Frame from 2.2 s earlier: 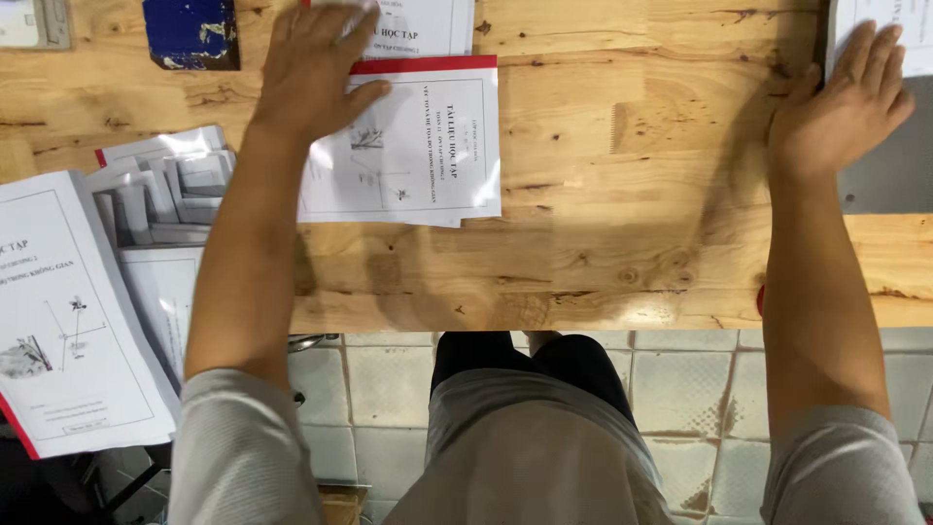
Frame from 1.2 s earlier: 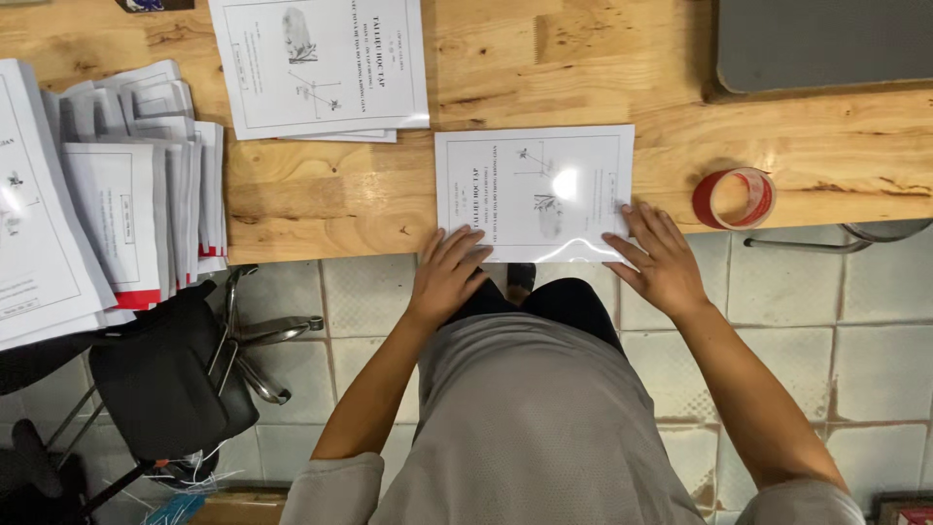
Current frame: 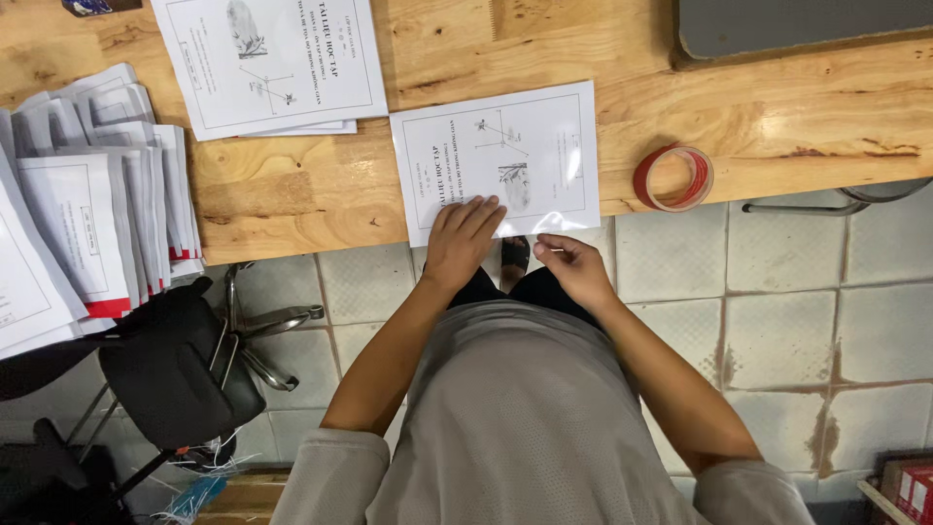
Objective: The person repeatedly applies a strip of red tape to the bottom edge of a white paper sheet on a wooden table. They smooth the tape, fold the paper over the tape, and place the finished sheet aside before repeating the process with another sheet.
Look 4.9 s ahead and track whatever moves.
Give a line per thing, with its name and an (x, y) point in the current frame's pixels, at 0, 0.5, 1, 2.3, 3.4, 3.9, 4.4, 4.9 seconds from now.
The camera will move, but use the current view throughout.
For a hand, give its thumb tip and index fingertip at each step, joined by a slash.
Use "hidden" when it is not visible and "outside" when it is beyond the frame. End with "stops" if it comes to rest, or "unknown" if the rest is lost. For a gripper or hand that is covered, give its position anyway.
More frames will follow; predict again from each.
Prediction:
white booklet with glossy cover: (496, 163) (501, 159) (501, 157) (500, 160) (497, 153) (499, 150) (490, 145) (490, 145)
roll of red tape: (674, 178) (674, 178) (674, 178) (674, 178) (674, 178) (674, 178) (602, 229) (550, 285)
left hand: (495, 232)/(505, 205) (500, 231)/(504, 204) (500, 232)/(504, 204) (484, 235)/(479, 211) (474, 226)/(469, 212) (474, 225)/(468, 209) (542, 223)/(547, 183) (440, 250)/(444, 247)
right hand: (542, 251)/(542, 245) (549, 235)/(541, 232) (593, 269)/(587, 255) (570, 241)/(572, 214) (565, 218)/(564, 192) (565, 222)/(568, 195) (598, 271)/(605, 253) (533, 326)/(546, 311)

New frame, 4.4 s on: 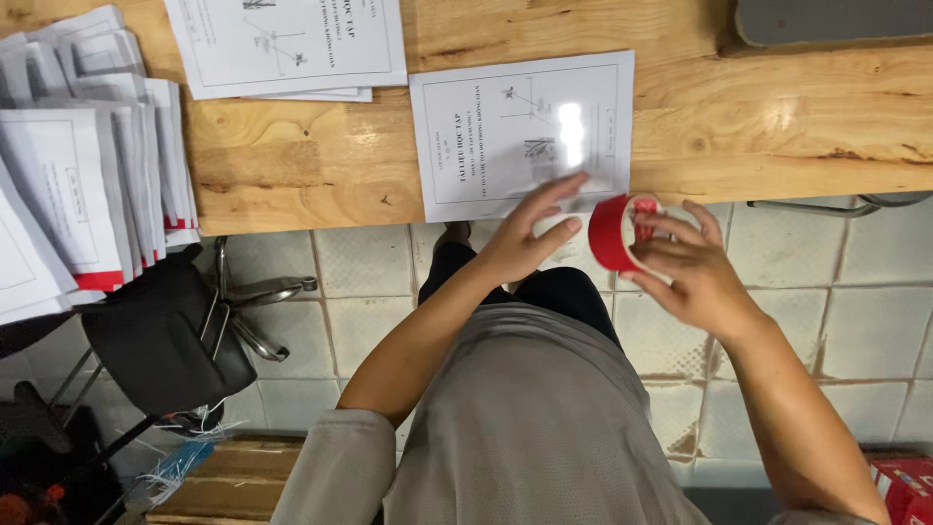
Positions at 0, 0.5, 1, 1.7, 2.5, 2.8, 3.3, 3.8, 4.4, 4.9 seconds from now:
roll of red tape: (627, 233) (571, 289) (588, 305) (701, 229) (703, 194) (700, 192) (696, 190) (704, 192) (733, 196) (776, 191)
left hand: (576, 228)/(583, 186) (462, 247)/(465, 244) (342, 251)/(339, 253) (389, 233)/(390, 235) (412, 207)/(404, 195) (412, 206)/(407, 195) (406, 201)/(410, 194) (411, 200)/(414, 194) (604, 199)/(558, 114) (638, 192)/(571, 105)
right hand: (627, 281)/(635, 262) (559, 336)/(571, 320) (579, 339)/(597, 336) (669, 243)/(683, 225) (670, 208)/(691, 196) (669, 208)/(689, 195) (676, 212)/(691, 200) (673, 214)/(691, 201) (693, 204)/(707, 210) (712, 195)/(726, 197)

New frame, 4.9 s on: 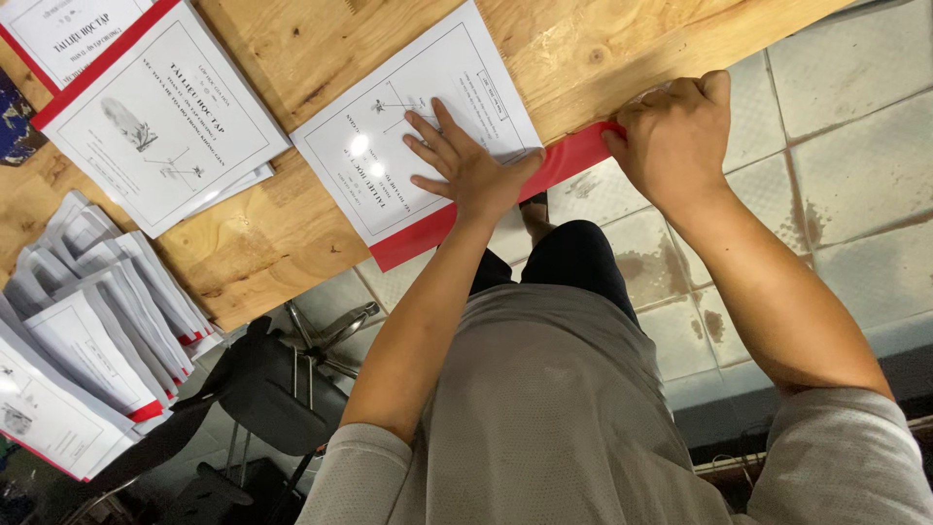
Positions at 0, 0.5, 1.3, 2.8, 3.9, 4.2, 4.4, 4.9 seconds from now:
white booklet with glossy cover: (420, 131) (420, 131) (422, 164) (451, 121) (442, 133) stops
roll of red tape: (650, 120) (722, 167) (657, 63) stops
left hand: (544, 155)/(427, 104) (532, 160)/(423, 111) (378, 285)/(329, 262) (433, 238)/(419, 219) (416, 227)/(415, 225) (428, 232)/(412, 219) (436, 231)/(380, 201) (325, 271)/(269, 276)
right hand: (617, 129)/(633, 125) (709, 168)/(716, 191) (476, 238)/(458, 191) (477, 194)/(483, 199) (545, 166)/(548, 162) (436, 223)/(441, 214) (435, 223)/(444, 215) (440, 227)/(450, 219)

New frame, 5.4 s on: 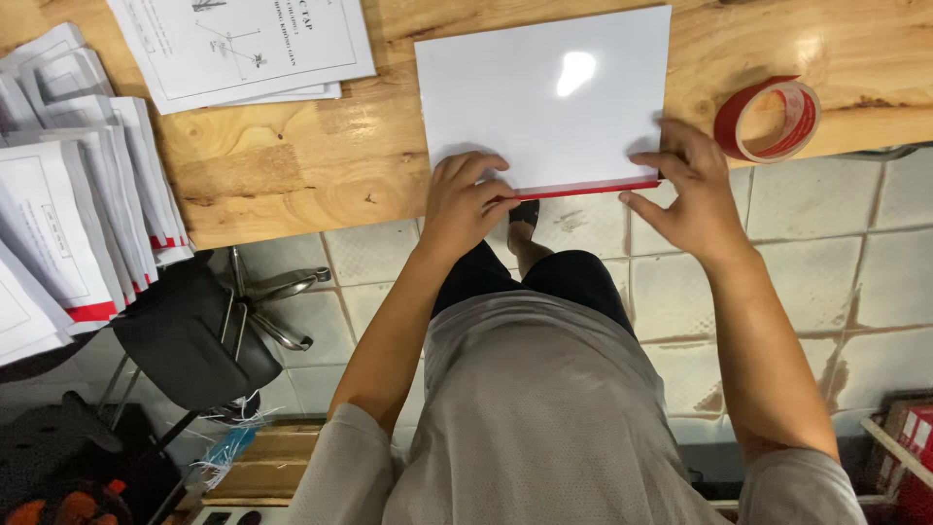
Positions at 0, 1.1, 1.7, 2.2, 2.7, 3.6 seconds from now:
white booklet with glossy cover: (545, 111) (535, 100) (527, 111) (505, 109) (504, 113) (516, 136)
left hand: (516, 205)/(505, 196) (512, 189)/(503, 183) (447, 210)/(435, 198) (428, 199)/(420, 195) (414, 199)/(366, 177) (521, 228)/(532, 196)
right hand: (616, 198)/(629, 164) (530, 222)/(527, 186) (526, 195)/(521, 164) (453, 205)/(469, 189) (449, 189)/(449, 180) (616, 255)/(635, 218)

